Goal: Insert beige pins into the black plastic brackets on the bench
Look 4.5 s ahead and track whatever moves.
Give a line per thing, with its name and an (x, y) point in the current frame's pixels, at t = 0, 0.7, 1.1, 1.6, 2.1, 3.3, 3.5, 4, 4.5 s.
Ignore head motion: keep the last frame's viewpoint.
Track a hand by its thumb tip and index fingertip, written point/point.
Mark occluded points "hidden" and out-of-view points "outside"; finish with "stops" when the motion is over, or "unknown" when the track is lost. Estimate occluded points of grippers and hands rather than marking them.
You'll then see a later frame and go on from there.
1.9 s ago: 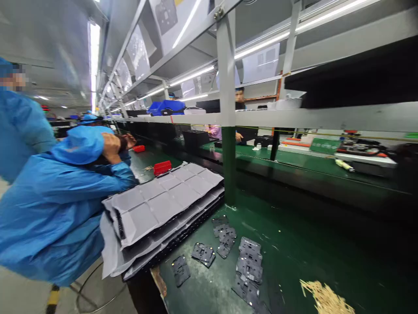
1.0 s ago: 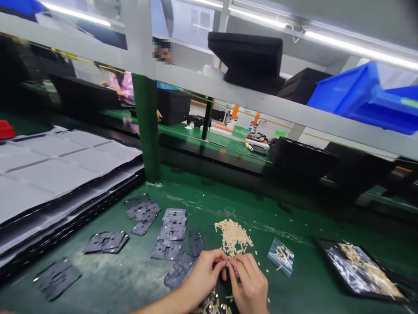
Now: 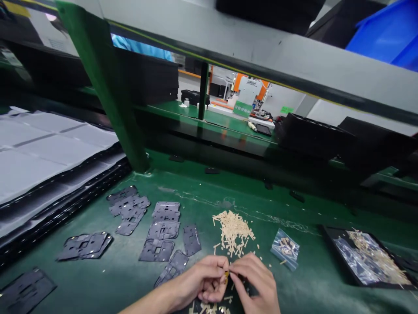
black plastic bracket: (212, 170) (212, 170) (222, 173) (226, 176) (225, 226) (232, 269) (232, 268) (231, 268) (237, 276)
small beige pin strip: (227, 276) (230, 278) (236, 270) (241, 261) (246, 254) (237, 262) (237, 262) (235, 257) (239, 263)
left hand: (228, 273)/(224, 278) (226, 248)/(223, 262) (223, 172)/(220, 168) (226, 176)/(223, 173) (231, 222)/(225, 218) (234, 276)/(230, 270) (233, 276)/(230, 270) (234, 274)/(230, 268) (242, 283)/(237, 272)
right hand: (236, 273)/(229, 271) (237, 275)/(234, 280) (245, 259)/(240, 262) (246, 261)/(243, 263) (247, 252)/(246, 257) (239, 264)/(238, 268) (239, 264)/(238, 268) (240, 261)/(236, 260) (239, 266)/(241, 269)

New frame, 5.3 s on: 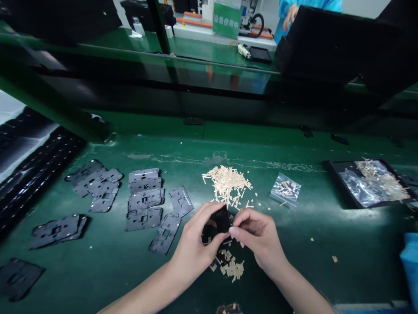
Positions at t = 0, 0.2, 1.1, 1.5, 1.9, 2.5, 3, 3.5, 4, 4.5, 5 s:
black plastic bracket: (219, 223) (217, 224) (245, 127) (240, 125) stops
small beige pin strip: hidden hidden hidden hidden hidden (212, 219) (212, 218) (215, 217) (213, 218) (214, 219) (211, 227)
left hand: (224, 229)/(227, 206) (219, 227)/(228, 207) (239, 126)/(241, 135) (220, 175)/(223, 174) (196, 204)/(205, 204) (210, 215)/(211, 225) (208, 220)/(212, 229) (212, 217)/(212, 228) (208, 221)/(217, 226) (209, 225)/(214, 233) (212, 220)/(206, 233)
right hand: (229, 228)/(233, 230) (229, 231)/(234, 232) (249, 199)/(246, 207) (225, 232)/(221, 238) (213, 237)/(212, 240) (216, 221)/(216, 224) (219, 222)/(212, 223) (234, 207)/(227, 205) (219, 225)/(212, 223) (219, 228)/(212, 226) (225, 223)/(218, 225)

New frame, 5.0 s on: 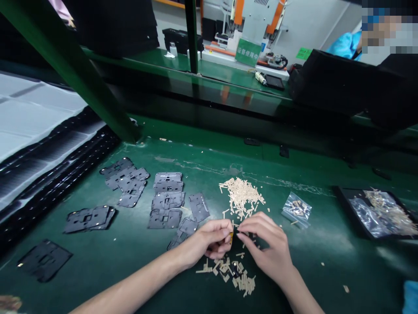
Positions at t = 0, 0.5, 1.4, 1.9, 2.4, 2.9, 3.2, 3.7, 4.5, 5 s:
black plastic bracket: (199, 207) (199, 207) (244, 239) (245, 238) (247, 238) (248, 239) (251, 241) (256, 250) (247, 235) (236, 199)
small beige pin strip: (232, 235) (239, 230) (245, 228) (245, 229) (246, 229) (246, 231) hidden hidden hidden hidden
left hand: (234, 229)/(226, 241) (215, 223)/(227, 221) (242, 233)/(234, 235) (240, 235)/(236, 237) (242, 237)/(238, 239) (242, 239)/(237, 240) (243, 239)/(238, 239) (244, 247)/(240, 241) (237, 242)/(244, 218) (227, 193)/(228, 198)
right hand: (244, 233)/(238, 233) (246, 234)/(242, 239) (247, 229)/(248, 233) (247, 231)/(248, 234) (246, 231)/(248, 234) (246, 230)/(248, 234) (247, 230)/(249, 235) (248, 238)/(250, 237) (248, 243)/(253, 244) (239, 235)/(237, 241)

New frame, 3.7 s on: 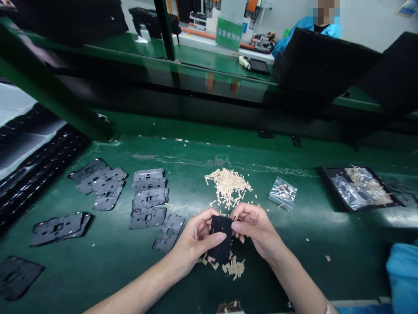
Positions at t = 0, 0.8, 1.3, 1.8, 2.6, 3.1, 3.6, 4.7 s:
black plastic bracket: (221, 238) (214, 224) (209, 188) (210, 128) stops
left hand: (227, 235)/(224, 230) (222, 230)/(227, 207) (210, 184)/(213, 189) (200, 143)/(202, 146) (204, 202)/(210, 196) (207, 203)/(212, 199) (210, 210)/(217, 206) (209, 214)/(219, 211)
right hand: (230, 226)/(234, 224) (230, 230)/(236, 231) (224, 224)/(223, 230) (210, 236)/(204, 232) (210, 232)/(209, 237) (216, 233)/(214, 241) (227, 214)/(226, 219) (225, 214)/(221, 215)

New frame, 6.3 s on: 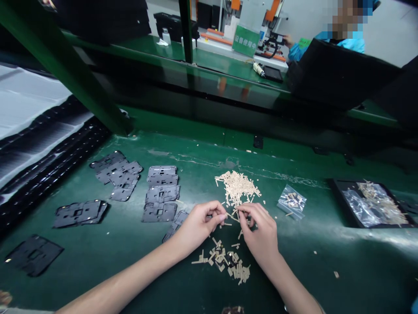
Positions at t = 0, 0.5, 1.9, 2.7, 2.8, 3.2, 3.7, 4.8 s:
black plastic bracket: (161, 194) (161, 194) (161, 194) (161, 194) (161, 194) (161, 194) (164, 195) (234, 231)
small beige pin strip: (231, 216) (229, 220) (227, 219) (227, 233) (227, 235) (230, 230) (228, 228) (243, 218)
left hand: (227, 215)/(226, 221) (225, 221)/(230, 228) (222, 221)/(227, 228) (229, 231)/(226, 235) (228, 234)/(225, 236) (224, 220)/(223, 226) (150, 222)/(170, 205) (234, 226)/(230, 226)
right hand: (242, 214)/(235, 212) (235, 222)/(229, 224) (231, 226)/(225, 223) (235, 233)/(229, 233) (235, 235)/(229, 236) (235, 231)/(233, 237) (236, 227)/(234, 234) (245, 220)/(246, 225)

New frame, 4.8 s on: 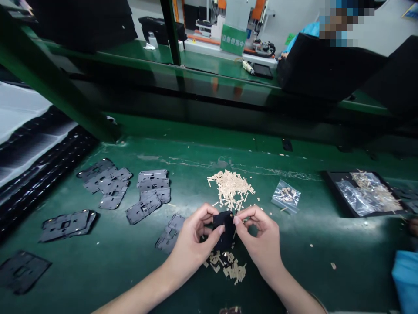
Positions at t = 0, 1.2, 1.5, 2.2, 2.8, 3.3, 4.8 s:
black plastic bracket: (223, 230) (223, 232) (223, 234) (223, 244) (217, 225) (219, 224) (206, 131)
left hand: (225, 226)/(220, 225) (227, 226)/(221, 224) (227, 227)/(221, 222) (230, 238)/(229, 224) (219, 224)/(231, 207) (216, 227)/(233, 211) (206, 125)/(205, 122)
right hand: (236, 218)/(237, 223) (235, 217)/(236, 223) (237, 214)/(237, 219) (232, 237)/(237, 232) (228, 233)/(233, 233) (229, 226)/(232, 233) (220, 243)/(217, 250)

